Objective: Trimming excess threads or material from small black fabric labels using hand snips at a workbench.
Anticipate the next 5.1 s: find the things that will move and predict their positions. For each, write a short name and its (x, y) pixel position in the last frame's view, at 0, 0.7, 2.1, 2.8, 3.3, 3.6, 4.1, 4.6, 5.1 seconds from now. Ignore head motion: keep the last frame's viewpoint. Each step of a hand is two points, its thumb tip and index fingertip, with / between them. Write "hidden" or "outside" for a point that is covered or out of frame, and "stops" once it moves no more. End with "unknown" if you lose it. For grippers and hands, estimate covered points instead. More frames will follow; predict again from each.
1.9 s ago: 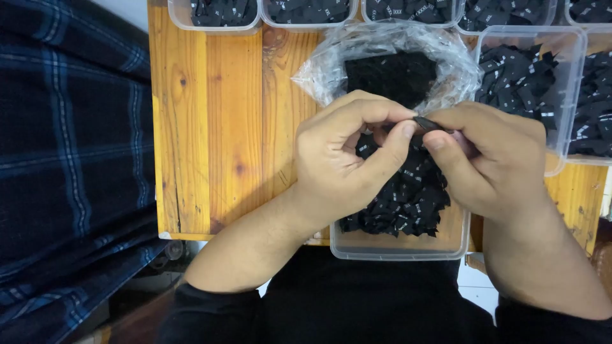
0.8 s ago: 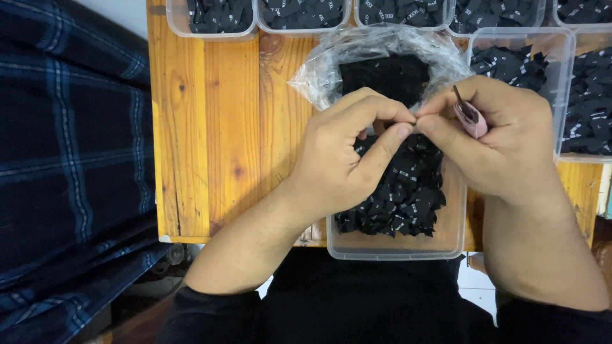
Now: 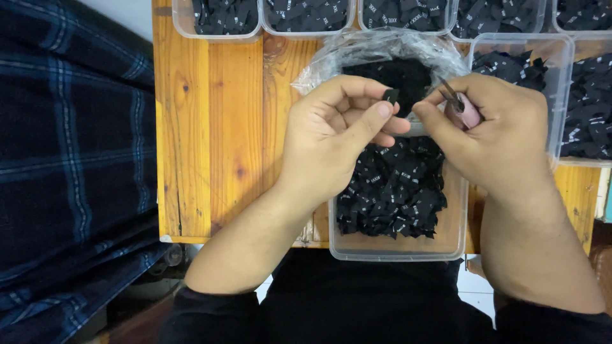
pink-handled thread snips: (462, 107) (488, 111) (449, 121) (426, 135) (424, 138) (422, 138) (420, 136) (418, 135) (413, 134)
small black fabric label: (390, 97) (384, 101) (401, 109) (399, 116) stops
left hand: (389, 109)/(387, 96) (389, 112)/(394, 90) (394, 117)/(401, 99) (392, 121)/(397, 119) stops
right hand: (423, 99)/(431, 103) (451, 98)/(434, 93) (449, 135)/(415, 120) (426, 142)/(411, 135) (422, 145)/(411, 136) (425, 143)/(409, 138) (421, 140)/(408, 140) (422, 139)/(407, 141) (417, 140)/(406, 145)

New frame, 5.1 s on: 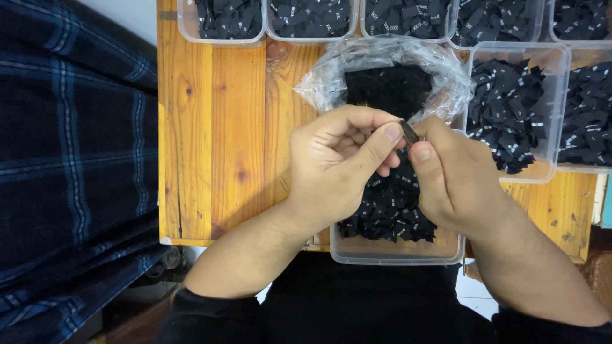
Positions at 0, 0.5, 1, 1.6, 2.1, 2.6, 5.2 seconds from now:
pink-handled thread snips: (415, 140) (413, 139) (411, 135) (443, 121) (451, 121) (475, 121) hidden
small black fabric label: (401, 123) (399, 124) (399, 120) (385, 109) (371, 96) (366, 87) hidden
left hand: (397, 131)/(400, 126) (396, 130)/(396, 128) (395, 127)/(396, 121) (361, 111)/(388, 99) (342, 98)/(375, 84) (361, 93)/(368, 83) (390, 161)/(380, 174)
right hand: (419, 145)/(408, 150) (416, 145)/(416, 157) (417, 139)/(413, 153) (438, 127)/(452, 97) (440, 127)/(435, 85) (444, 118)/(454, 82) (610, 130)/outside

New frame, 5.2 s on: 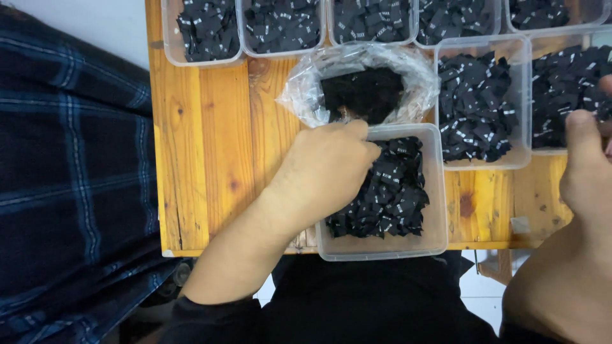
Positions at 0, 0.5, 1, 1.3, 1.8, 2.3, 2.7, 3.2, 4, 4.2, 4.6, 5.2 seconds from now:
pink-handled thread snips: hidden (466, 131) (437, 123) (437, 122) (437, 114) (397, 126) (396, 127) (392, 126) (406, 116) (399, 122) (395, 126) (396, 126)
small black fabric label: hidden (385, 130) (382, 126) (385, 121) (378, 110) (371, 107) (375, 111) (372, 111) (374, 105) (372, 106) (371, 112) (371, 112)
left hand: (361, 158)/(354, 172) (383, 141)/(387, 132) (376, 132)/(379, 128) (378, 126)/(380, 118) (373, 115)/(376, 111) (366, 110)/(368, 110) (371, 116)/(373, 116) (369, 117)/(370, 118) (371, 115)/(372, 106) (368, 115)/(370, 108) (368, 118)/(370, 115) (368, 120)/(369, 118)
right hand: (574, 110)/(595, 83) (423, 139)/(421, 128) (393, 127)/(396, 125) (394, 123)/(396, 124) (412, 116)/(395, 106) (400, 132)/(395, 147) (396, 131)/(395, 144) (395, 130)/(396, 148) (412, 117)/(403, 143) (402, 128)/(395, 140) (397, 131)/(388, 136) (396, 131)/(389, 137)

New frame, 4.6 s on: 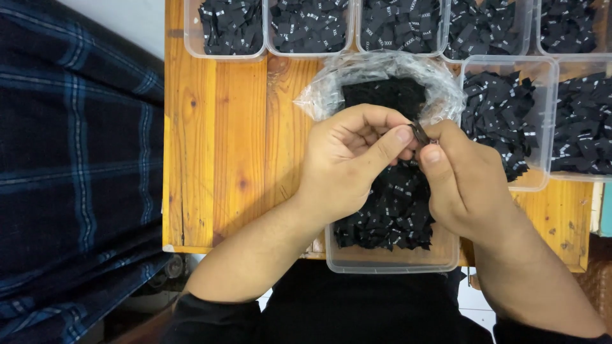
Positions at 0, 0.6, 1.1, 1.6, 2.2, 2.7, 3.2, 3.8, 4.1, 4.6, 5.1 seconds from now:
pink-handled thread snips: (427, 141) (427, 141) (426, 142) (425, 142) (420, 141) (416, 139) (420, 137) (469, 141) (467, 139) (469, 142) (487, 128)
small black fabric label: (411, 127) (412, 128) (409, 125) (410, 127) (406, 125) (403, 125) (406, 125) (411, 140) (411, 139) (416, 142) (430, 134)
left hand: (408, 134)/(409, 130) (408, 135)/(409, 133) (406, 132)/(406, 130) (408, 134)/(408, 132) (405, 133)/(406, 132) (401, 131)/(401, 130) (401, 132)/(402, 128) (411, 147)/(417, 107) (409, 145)/(413, 99) (409, 147)/(405, 92) (401, 133)/(402, 132)
right hand: (431, 148)/(416, 150) (428, 147)/(417, 152) (430, 148)/(418, 152) (429, 147)/(417, 153) (426, 147)/(415, 154) (423, 145)/(414, 154) (431, 141)/(424, 156) (430, 137)/(429, 124) (427, 137)/(430, 136) (426, 143)/(428, 135) (440, 128)/(443, 133)

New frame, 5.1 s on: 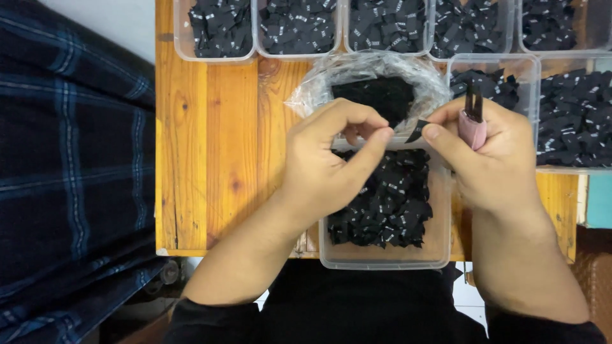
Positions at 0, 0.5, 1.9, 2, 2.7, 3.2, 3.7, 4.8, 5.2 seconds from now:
pink-handled thread snips: (471, 124) (465, 122) (474, 117) (476, 119) (464, 139) (448, 148) (458, 143) (436, 120) (405, 139)
small black fabric label: hidden hidden hidden hidden (386, 153) (392, 137) (398, 134) (366, 106) (365, 121)
left hand: (386, 130)/(387, 129) (395, 139)/(394, 130) (381, 179)/(381, 193) (383, 180)/(381, 192) (398, 164)/(407, 143) (394, 143)/(392, 132) (397, 144)/(393, 133) (366, 115)/(358, 99) (370, 126)/(360, 100)
right hand: (427, 125)/(430, 130) (419, 122)/(422, 122) (442, 102)/(427, 111) (445, 103)/(428, 112) (422, 135)/(418, 128) (399, 154)/(404, 142) (409, 137)/(411, 138) (394, 126)/(413, 116) (401, 150)/(399, 140)

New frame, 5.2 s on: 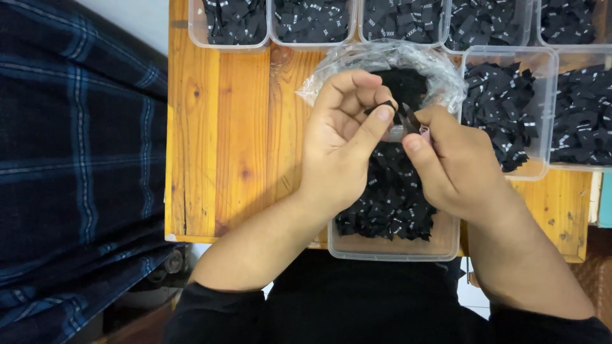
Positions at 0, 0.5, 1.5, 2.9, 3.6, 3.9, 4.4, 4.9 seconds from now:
pink-handled thread snips: (419, 129) (416, 133) (418, 137) (464, 128) (461, 137) (448, 130) (438, 133) (435, 136)
small black fabric label: (382, 106) (381, 111) (384, 118) (409, 123) (409, 127) (394, 113) stops
left hand: (387, 112)/(378, 85) (388, 115)/(372, 91) (389, 120)/(371, 96) (405, 128)/(407, 120) (414, 138)/(409, 122) (397, 121)/(399, 110) (392, 119)/(398, 107) (393, 123)/(396, 114)
right hand: (415, 139)/(412, 130) (412, 143)/(413, 138) (415, 144)/(412, 141) (433, 128)/(430, 113) (417, 135)/(422, 135) (441, 139)/(429, 121) (438, 144)/(417, 120) (437, 142)/(423, 126)

